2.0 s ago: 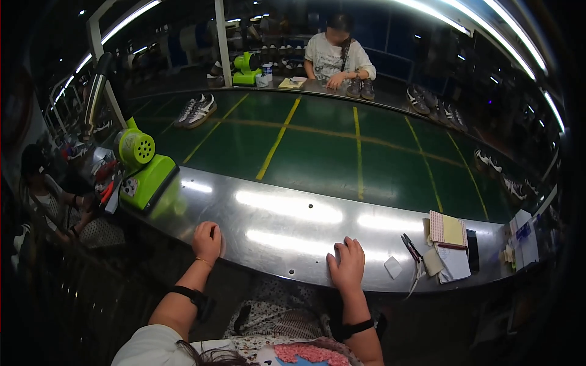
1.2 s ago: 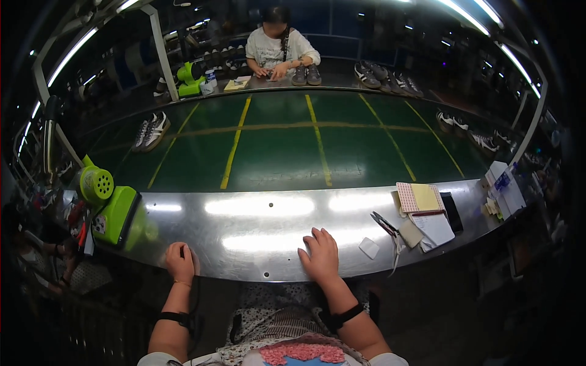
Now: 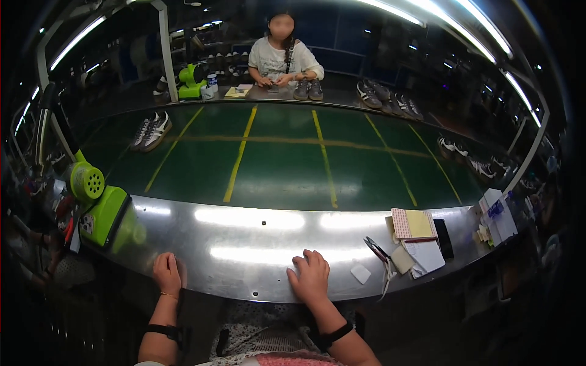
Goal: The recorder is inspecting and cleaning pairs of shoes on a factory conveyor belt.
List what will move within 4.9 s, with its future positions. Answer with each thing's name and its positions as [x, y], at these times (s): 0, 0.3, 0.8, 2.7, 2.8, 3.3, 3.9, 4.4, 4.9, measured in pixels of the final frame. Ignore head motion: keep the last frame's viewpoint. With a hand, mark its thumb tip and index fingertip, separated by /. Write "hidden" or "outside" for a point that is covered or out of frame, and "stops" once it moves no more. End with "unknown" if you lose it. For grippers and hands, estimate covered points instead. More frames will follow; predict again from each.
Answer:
right hand: [291, 271]/[297, 259] [288, 272]/[294, 260] [285, 270]/[292, 260] [284, 258]/[284, 257] [283, 258]/[284, 256] [399, 348]/[375, 338] unknown

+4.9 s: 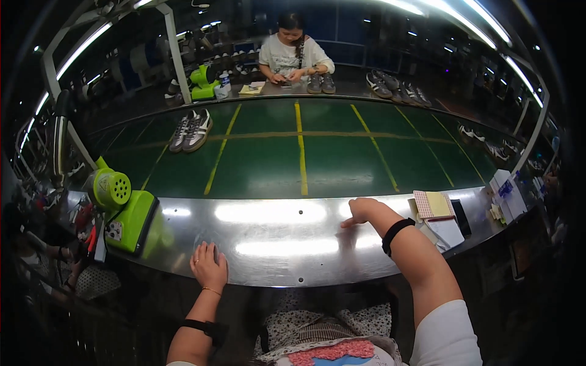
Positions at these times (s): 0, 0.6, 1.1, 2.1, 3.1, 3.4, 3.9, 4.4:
grey sneaker with white stripes (left foot): [198, 131] [198, 131] [205, 127] [278, 167] [274, 245] [279, 240] [290, 237] [289, 234]
grey sneaker with white stripes (right foot): [181, 133] [181, 133] [197, 113] [285, 136] [316, 244] [332, 243] [337, 236] [335, 233]
left hand: [220, 257]/[211, 246] [213, 232]/[212, 216] [203, 135]/[197, 118] [253, 173]/[258, 159] [263, 264]/[261, 239] [267, 263]/[273, 245] [279, 251]/[294, 244] [282, 256]/[291, 239]
right hand: [341, 229]/[355, 211] [334, 244]/[343, 223] [340, 254]/[341, 236] [322, 240]/[327, 225] [326, 259]/[329, 237] [342, 265]/[337, 244] [349, 252]/[335, 243] [354, 250]/[335, 243]

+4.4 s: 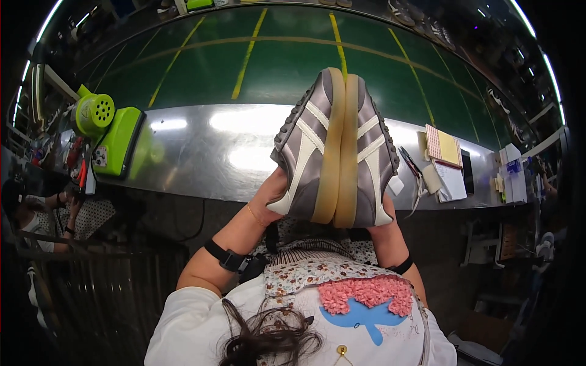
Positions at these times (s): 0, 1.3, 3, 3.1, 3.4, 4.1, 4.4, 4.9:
grey sneaker with white stripes (left foot): [309, 146] [51, 161] [299, 142] [299, 139] [312, 129] [305, 126] [295, 127] [288, 147]
grey sneaker with white stripes (right foot): [368, 153] [339, 156] [370, 151] [370, 149] [382, 142] [377, 138] [358, 135] [336, 148]
left hand: [299, 171]/[308, 153] [54, 164]/[55, 150] [269, 183]/[286, 165] [269, 184]/[286, 163] [278, 196]/[275, 140] [267, 188]/[282, 150] [274, 182]/[278, 144] [262, 154]/[262, 143]
right hand: [378, 175]/[357, 163] [367, 175]/[370, 152] [359, 178]/[365, 148] [359, 177]/[366, 148] [369, 201]/[389, 159] [371, 202]/[385, 166] [361, 191]/[370, 156] [336, 182]/[363, 150]

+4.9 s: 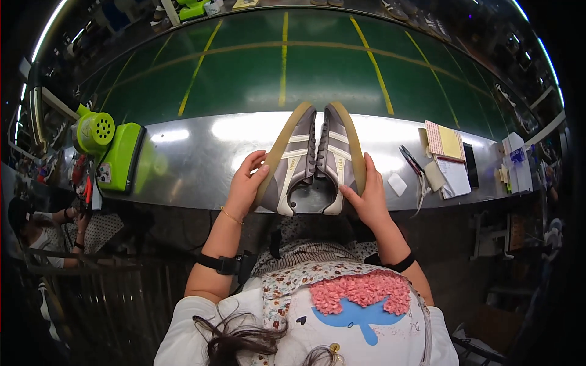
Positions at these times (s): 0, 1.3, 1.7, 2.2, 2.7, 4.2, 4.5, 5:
grey sneaker with white stripes (left foot): [290, 160] [300, 141] [314, 143] [311, 146] [311, 150] [309, 147] stops
grey sneaker with white stripes (right foot): [340, 158] [355, 151] [358, 153] [353, 152] [355, 155] [347, 150] [346, 150] [348, 135]
left hand: [265, 165]/[265, 153] [279, 140]/[303, 135] [285, 142]/[313, 137] [281, 146]/[309, 142] [288, 150]/[310, 147] [285, 165]/[287, 147] [287, 165]/[288, 148] [305, 147]/[317, 128]
right hand: [342, 189]/[368, 155] [372, 154]/[352, 149] [374, 154]/[354, 147] [372, 152]/[352, 144] [375, 155]/[355, 149] [364, 173]/[363, 161] [364, 174]/[363, 161] [307, 195]/[308, 172]

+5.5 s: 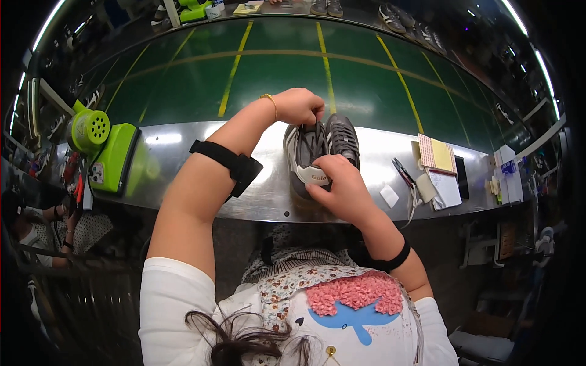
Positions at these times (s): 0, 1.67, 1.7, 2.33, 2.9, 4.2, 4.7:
grey sneaker with white stripes (left foot): [307, 160] [314, 167] [314, 167] [314, 167] [358, 143] [330, 125] [430, 71]
grey sneaker with white stripes (right foot): [343, 142] [350, 162] [350, 162] [347, 161] [374, 209] [357, 115] [446, 80]
left hand: [308, 121]/[315, 119] [332, 130]/[336, 125] [332, 130]/[336, 125] [270, 120]/[269, 118] [263, 133]/[258, 134] [250, 134]/[244, 137] [250, 131]/[245, 133]
right hand: [312, 186]/[316, 169] [333, 189]/[345, 170] [333, 190]/[344, 171] [327, 223]/[323, 187] [358, 205]/[362, 180] [347, 175]/[346, 150] [422, 120]/[430, 101]

